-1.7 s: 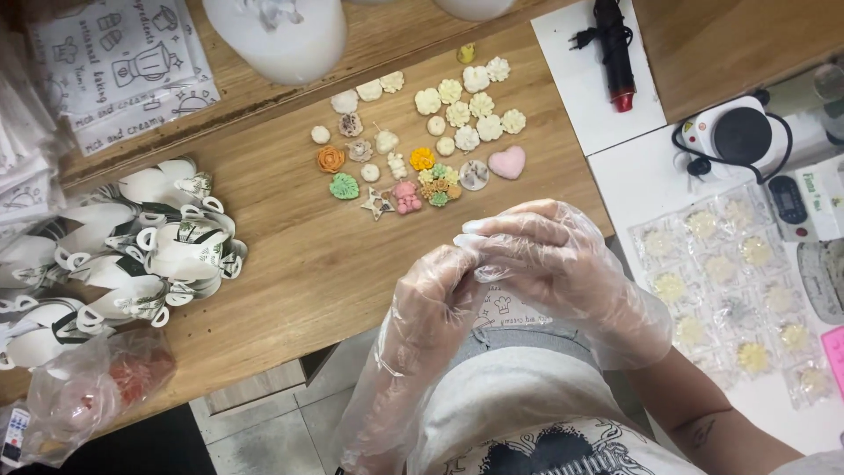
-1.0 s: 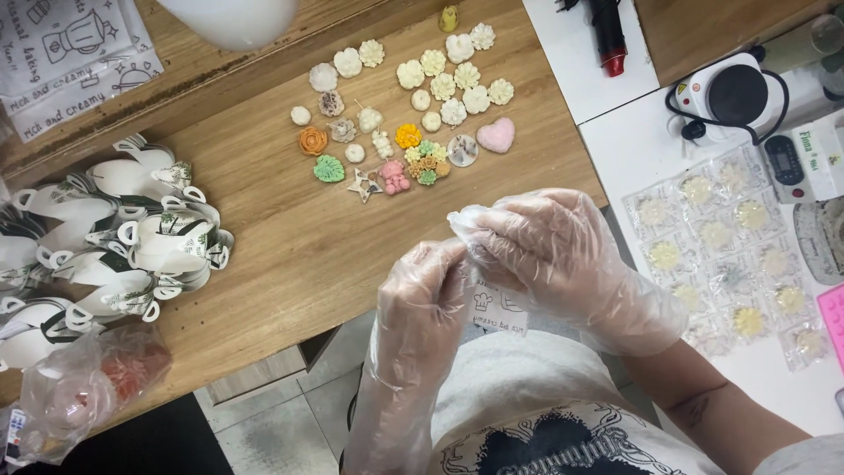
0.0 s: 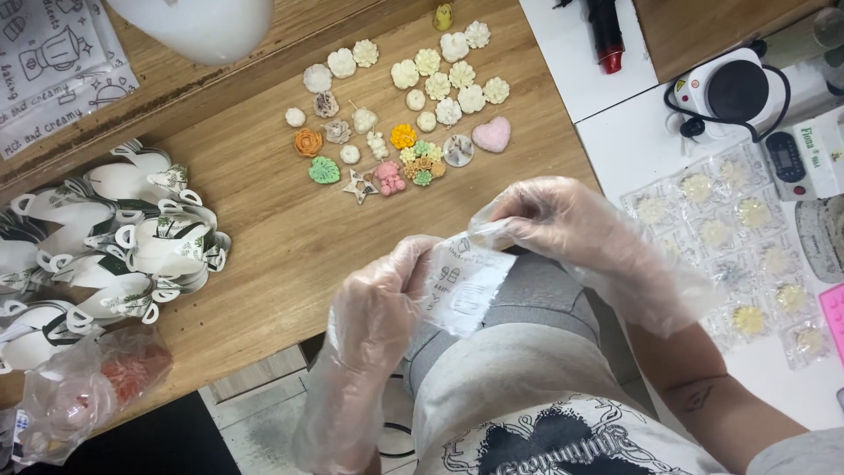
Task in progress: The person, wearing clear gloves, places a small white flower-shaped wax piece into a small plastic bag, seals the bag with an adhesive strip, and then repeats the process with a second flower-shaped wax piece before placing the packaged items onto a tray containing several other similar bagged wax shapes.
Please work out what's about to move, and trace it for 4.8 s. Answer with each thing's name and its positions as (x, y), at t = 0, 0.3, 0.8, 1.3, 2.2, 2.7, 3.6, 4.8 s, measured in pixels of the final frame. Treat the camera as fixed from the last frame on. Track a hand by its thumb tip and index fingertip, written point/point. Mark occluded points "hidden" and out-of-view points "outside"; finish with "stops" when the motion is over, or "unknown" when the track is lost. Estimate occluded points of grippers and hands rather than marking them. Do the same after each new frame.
small printed plastic bag: (463, 284) (425, 255) (453, 266) (439, 303) (431, 285) (440, 299) (465, 298) (443, 259)
left hand: (425, 250)/(427, 237) (401, 238)/(404, 227) (419, 242)/(419, 235) (413, 270)/(416, 271) (412, 261)/(412, 263) (417, 265)/(418, 267) (451, 260)/(450, 266) (410, 239)/(425, 224)
right hand: (502, 222)/(497, 213) (481, 230)/(484, 177) (456, 246)/(441, 201) (481, 256)/(474, 265) (442, 291)/(451, 238) (471, 258)/(471, 272) (473, 290)/(458, 265) (477, 270)/(496, 257)

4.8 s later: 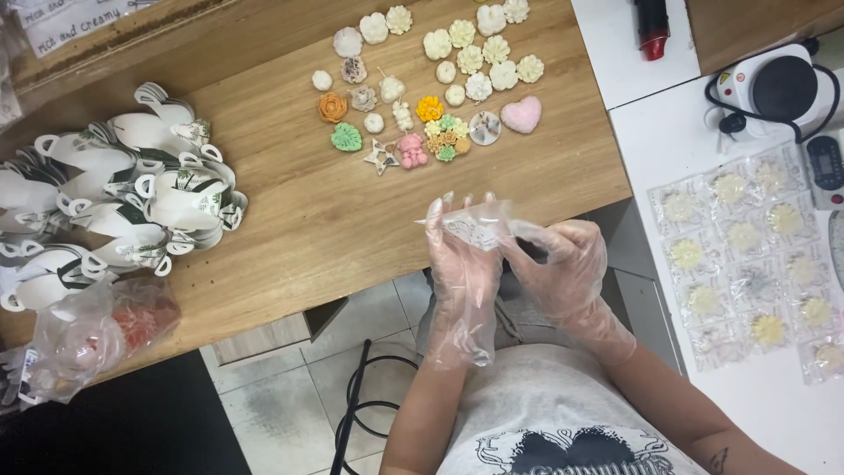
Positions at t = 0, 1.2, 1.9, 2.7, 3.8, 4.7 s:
small printed plastic bag: (471, 231) (427, 255) (433, 251) (439, 221) (412, 206) (372, 250)
left hand: (436, 209)/(452, 196) (389, 245)/(404, 226) (423, 246)/(415, 218) (408, 210)/(402, 190) (371, 190)/(395, 168) (336, 244)/(358, 222)
right hand: (506, 244)/(530, 229) (453, 318)/(461, 259) (460, 304)/(449, 263) (460, 252)/(445, 223) (514, 99)/(519, 58) (510, 30)/outside

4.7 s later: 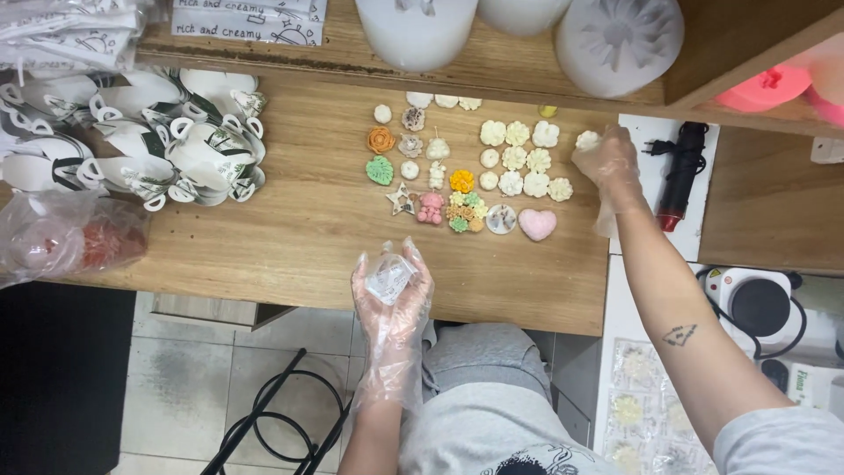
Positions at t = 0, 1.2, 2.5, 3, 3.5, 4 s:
small printed plastic bag: (388, 277) (412, 261) (415, 254) (425, 256) (427, 254) (435, 256)
white wax flower: (588, 141) (413, 323) (440, 279) (447, 275) (436, 263) (431, 256)
left hand: (360, 258)/(386, 245) (383, 229)/(410, 221) (388, 236)/(408, 213) (393, 249)/(418, 189) (398, 257)/(419, 192) (424, 259)/(426, 189)
right hand: (580, 146)/(604, 128) (413, 347)/(431, 310) (446, 307)/(465, 281) (460, 302)/(476, 288) (462, 300)/(461, 275) (445, 338)/(449, 305)

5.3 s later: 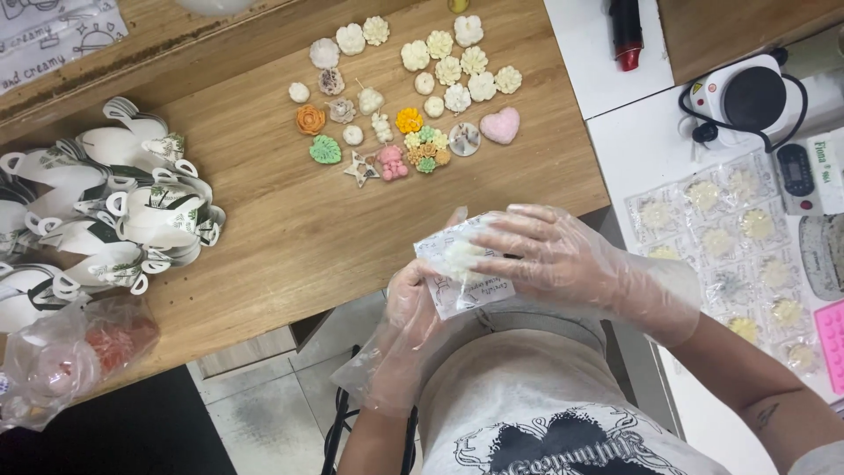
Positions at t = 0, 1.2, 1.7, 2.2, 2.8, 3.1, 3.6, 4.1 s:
small printed plastic bag: (463, 268) (460, 275) (461, 262) (473, 265) (482, 266) (489, 267) (487, 267) (482, 264)
left hand: (435, 265)/(461, 209) (438, 258)/(441, 239) (438, 250)/(442, 237) (450, 250)/(452, 234) (458, 263)/(444, 224) (464, 264)/(455, 227) (459, 252)/(462, 233) (443, 246)/(450, 231)
right hand: (511, 277)/(474, 257) (463, 251)/(461, 251) (465, 236)/(464, 236) (469, 228)/(461, 221) (471, 231)/(457, 215) (472, 216)/(471, 216) (475, 216)/(461, 203) (482, 224)/(470, 221)

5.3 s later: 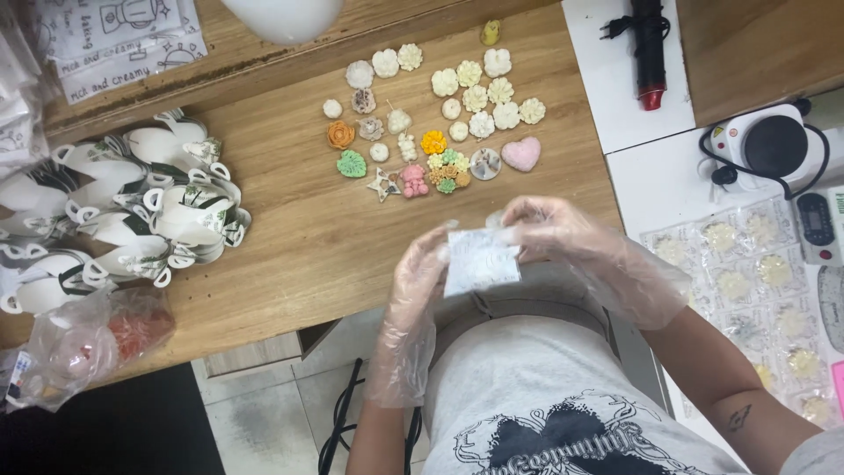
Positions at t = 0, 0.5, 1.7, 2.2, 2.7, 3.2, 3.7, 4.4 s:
small printed plastic bag: (481, 260) (485, 249) (704, 397) (763, 458) (803, 431) (807, 410) (799, 392) hidden
white wax flower: hidden hidden (702, 399) (767, 459) (803, 432) (808, 411) (799, 392) hidden
left hand: (449, 257)/(449, 229) (483, 269)/(465, 229) (687, 397)/(670, 399) (756, 463)/(736, 458) (759, 468)/outside (760, 457)/(750, 461) (738, 436)/(727, 435) (568, 391)/(582, 378)
right hand: (506, 241)/(503, 229) (507, 255)/(510, 241) (744, 448)/(724, 416) outside (827, 450)/(808, 444) (824, 435)/(823, 432) (835, 442)/outside (835, 377)/outside

